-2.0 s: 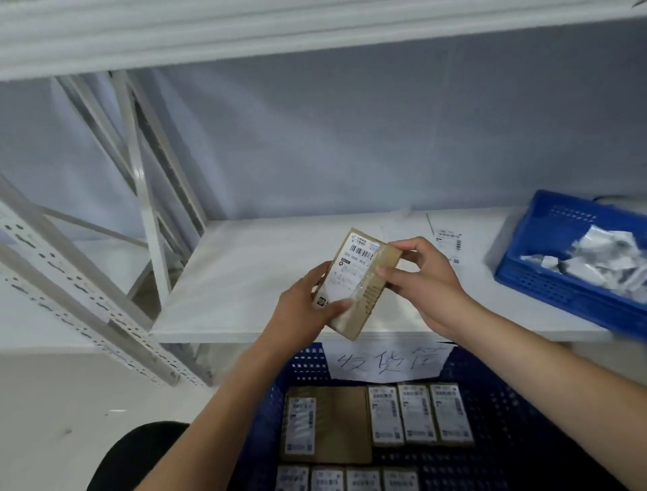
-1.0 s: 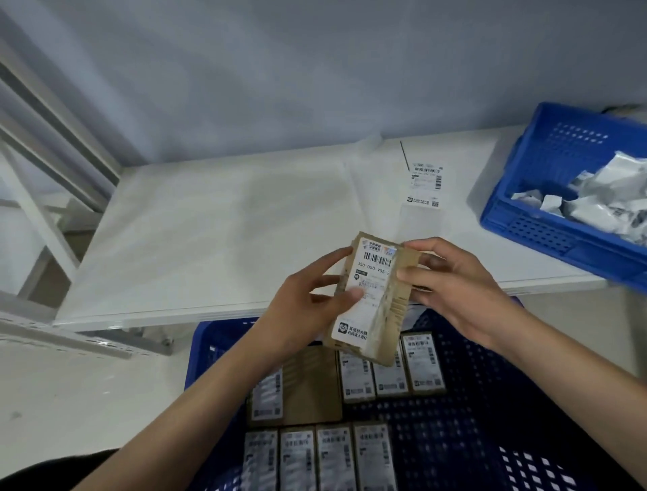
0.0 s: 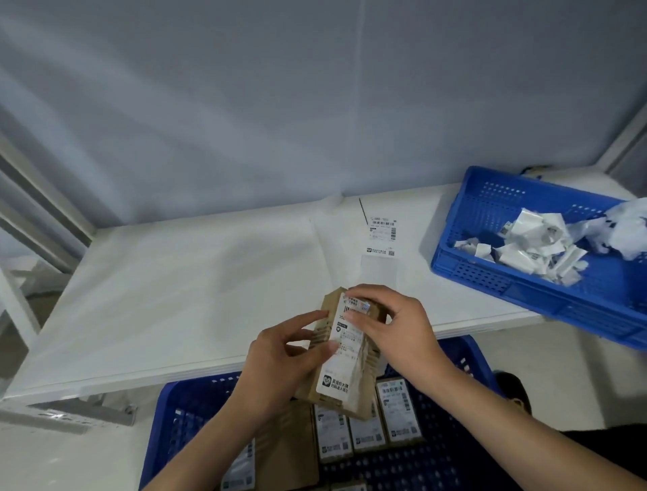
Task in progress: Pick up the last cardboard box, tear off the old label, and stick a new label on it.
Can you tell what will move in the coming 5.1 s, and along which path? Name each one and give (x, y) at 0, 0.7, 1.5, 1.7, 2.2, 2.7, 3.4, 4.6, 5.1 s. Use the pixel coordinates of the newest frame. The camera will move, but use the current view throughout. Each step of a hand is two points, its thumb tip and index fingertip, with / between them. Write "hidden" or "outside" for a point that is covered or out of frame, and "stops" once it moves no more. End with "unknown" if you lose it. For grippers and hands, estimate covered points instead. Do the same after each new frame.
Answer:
small brown cardboard box: (345, 352) (339, 350) (328, 360) (327, 357) (325, 357) (325, 359) (328, 363) (330, 366) (324, 365)
old white shipping label: (344, 347) (338, 345) (320, 348) (321, 345) (320, 346) (323, 353) (326, 354) (330, 358) (323, 360)
left hand: (334, 341)/(328, 310) (328, 336)/(326, 306) (312, 332)/(323, 311) (312, 332)/(323, 310) (311, 333)/(322, 311) (313, 337)/(324, 314) (318, 338)/(327, 318) (323, 341)/(323, 325) (315, 336)/(318, 323)
right hand: (347, 312)/(346, 293) (347, 307)/(345, 288) (342, 311)/(339, 298) (341, 309)/(340, 296) (341, 309)/(341, 300) (342, 316)/(346, 310) (353, 311)/(353, 313) (351, 316)/(346, 315) (347, 322)/(344, 324)

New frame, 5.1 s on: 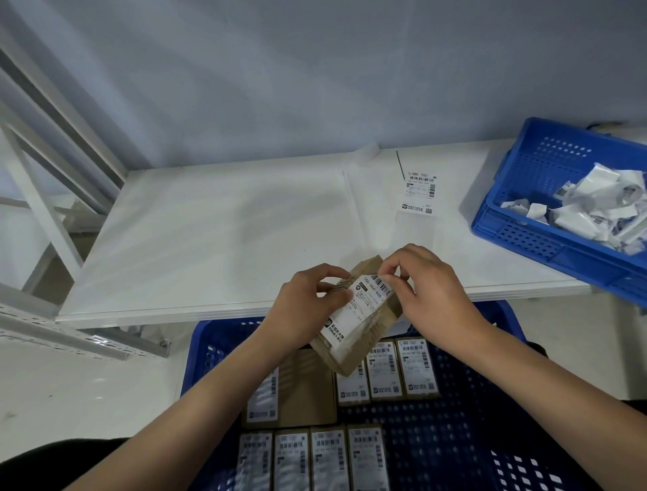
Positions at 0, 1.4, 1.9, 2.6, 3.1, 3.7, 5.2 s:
small brown cardboard box: (358, 315) (375, 285) (361, 289) (360, 291) (362, 292) (351, 285) (358, 286)
old white shipping label: (357, 310) (395, 277) (374, 276) (374, 280) (380, 277) (381, 284) (372, 289)
left hand: (350, 286)/(353, 273) (359, 294)/(344, 238) (365, 302)/(338, 236) (367, 309)/(362, 259) (369, 304)/(364, 255) (353, 297)/(352, 257) (349, 259)/(328, 248)
right hand: (385, 275)/(381, 276) (366, 296)/(375, 237) (367, 303)/(359, 257) (377, 272)/(374, 275) (385, 268)/(383, 272) (384, 272)/(381, 272) (343, 308)/(381, 268)

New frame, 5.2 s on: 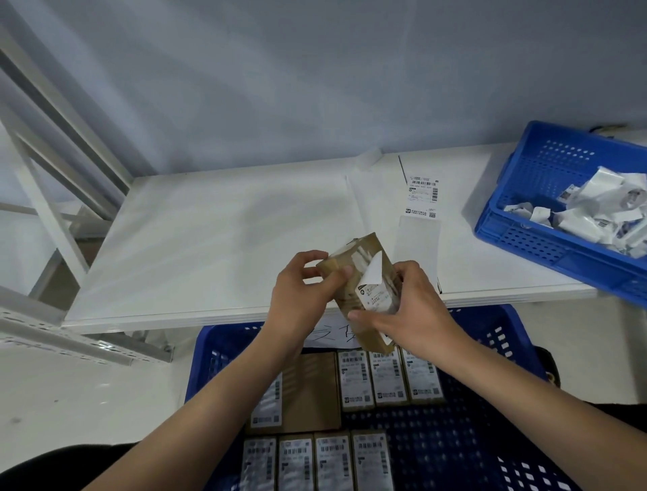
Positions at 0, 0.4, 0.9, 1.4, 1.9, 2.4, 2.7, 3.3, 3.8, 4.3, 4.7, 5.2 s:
small brown cardboard box: (362, 291) (354, 294) (352, 307) (358, 324) (352, 320) (345, 313) (336, 304) (331, 285) (367, 306) (369, 300) (345, 289) (347, 286)
old white shipping label: (376, 294) (364, 304) (358, 320) (365, 336) (357, 332) (351, 325) (344, 318) (344, 299) (367, 323) (370, 318) (355, 305) (357, 303)
left hand: (353, 264)/(332, 253) (339, 268)/(322, 251) (344, 269)/(329, 251) (356, 280)/(333, 267) (342, 272)/(325, 265) (333, 265)/(315, 262) (318, 257)/(309, 259) (312, 246)/(299, 250) (343, 260)/(344, 262) (352, 277)/(344, 254) (338, 264)/(313, 240) (341, 258)/(318, 233)
right hand: (347, 313)/(385, 273) (370, 277)/(388, 238) (370, 297)/(359, 278) (366, 302)/(359, 292) (363, 305)/(356, 295) (362, 303)/(355, 296) (361, 303)/(353, 296) (376, 297)/(362, 280) (366, 278)/(370, 268) (373, 272)/(367, 270) (366, 289)/(354, 278) (369, 282)/(355, 267)

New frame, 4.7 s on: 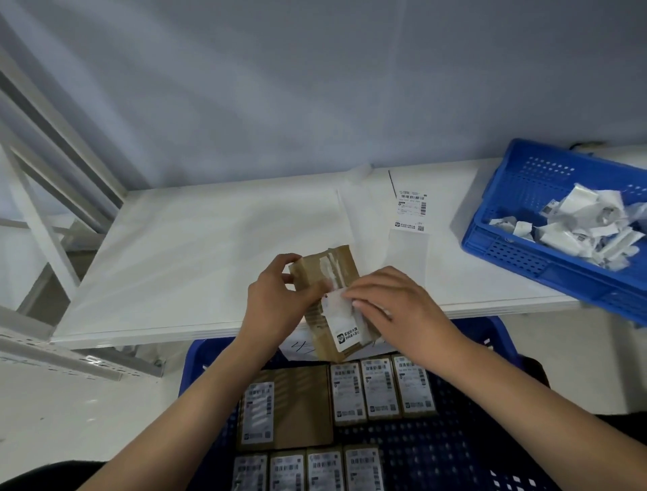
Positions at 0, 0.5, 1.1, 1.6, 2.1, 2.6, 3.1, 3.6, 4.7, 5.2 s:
small brown cardboard box: (334, 303) (335, 299) (339, 300) (345, 307) (339, 310) (318, 289) (333, 289) (364, 297) (335, 289) (333, 283)
old white shipping label: (343, 319) (344, 317) (345, 320) (353, 327) (348, 331) (335, 315) (343, 316) (364, 326) (349, 318) (350, 311)
left hand: (327, 278)/(303, 254) (329, 273)/(307, 248) (326, 272)/(313, 252) (342, 278)/(321, 258) (332, 287)/(317, 262) (304, 263)/(283, 247) (315, 266)/(311, 253) (342, 281)/(337, 259) (346, 292)/(306, 246) (336, 283)/(303, 246)
right hand: (353, 303)/(341, 292) (356, 296)/(343, 281) (355, 297)/(342, 292) (356, 306)/(348, 298) (352, 309)/(349, 307) (351, 313)/(346, 312) (372, 280)/(372, 256) (366, 283)/(362, 277) (352, 306)/(337, 298) (360, 298)/(346, 300)

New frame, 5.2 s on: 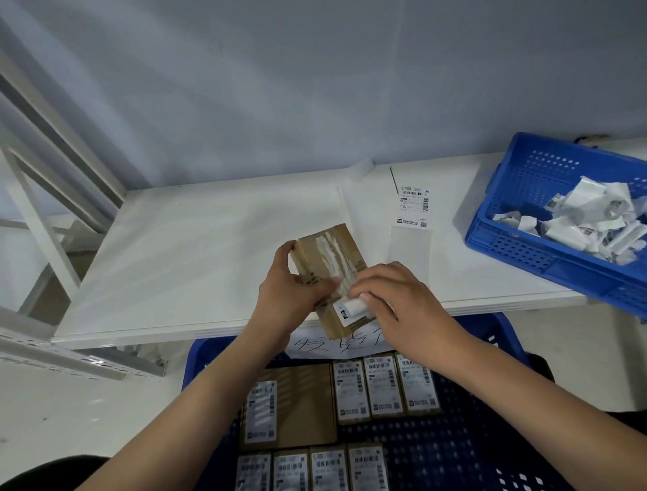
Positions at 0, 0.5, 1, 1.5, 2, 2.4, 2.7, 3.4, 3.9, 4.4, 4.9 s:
small brown cardboard box: (335, 280) (339, 284) (341, 286) (336, 286) (330, 281) (327, 280) (326, 277) (322, 271) (312, 259) (352, 275) (367, 265)
old white shipping label: (353, 309) (357, 312) (357, 319) (356, 317) (350, 312) (346, 310) (344, 308) (342, 303) (337, 293) (345, 328) (364, 311)
left hand: (338, 280)/(304, 243) (344, 279)/(305, 230) (344, 279)/(307, 232) (339, 281)/(309, 242) (332, 275)/(300, 241) (329, 276)/(299, 241) (325, 274)/(294, 241) (321, 270)/(290, 237) (311, 260)/(276, 227) (335, 275)/(330, 230) (362, 285)/(339, 235)
right hand: (363, 295)/(348, 297) (367, 288)/(350, 286) (358, 309)/(346, 301) (357, 305)/(351, 303) (353, 303)/(348, 302) (353, 302)/(348, 301) (352, 302)/(348, 302) (353, 302)/(350, 303) (365, 300)/(354, 286) (356, 289)/(373, 251) (372, 276)/(375, 254)

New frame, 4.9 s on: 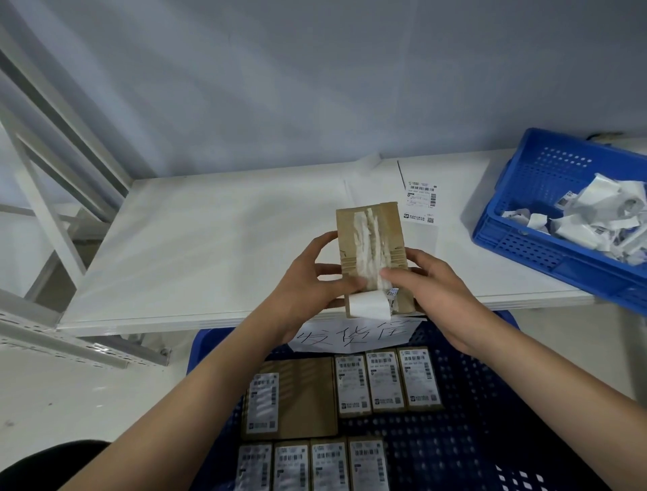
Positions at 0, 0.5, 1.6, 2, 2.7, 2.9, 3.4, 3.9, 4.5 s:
small brown cardboard box: (374, 259) (374, 260) (344, 260) (348, 266) (347, 270) (344, 270) (340, 268) (306, 250) (341, 253)
old white shipping label: (370, 305) (372, 306) (356, 295) (363, 308) (360, 313) (357, 312) (351, 309) (362, 302) (390, 269)
left hand: (370, 278)/(346, 228) (364, 279)/(344, 235) (347, 264)/(315, 232) (355, 273)/(318, 233) (348, 274)/(317, 241) (346, 276)/(316, 243) (339, 273)/(313, 245) (308, 254)/(278, 233) (324, 250)/(318, 239)
right hand: (379, 270)/(382, 248) (381, 269)/(384, 247) (375, 278)/(363, 257) (368, 295)/(350, 285) (362, 304)/(357, 301) (360, 303)/(356, 302) (359, 304)/(355, 303) (372, 297)/(366, 296) (400, 262)/(401, 239)

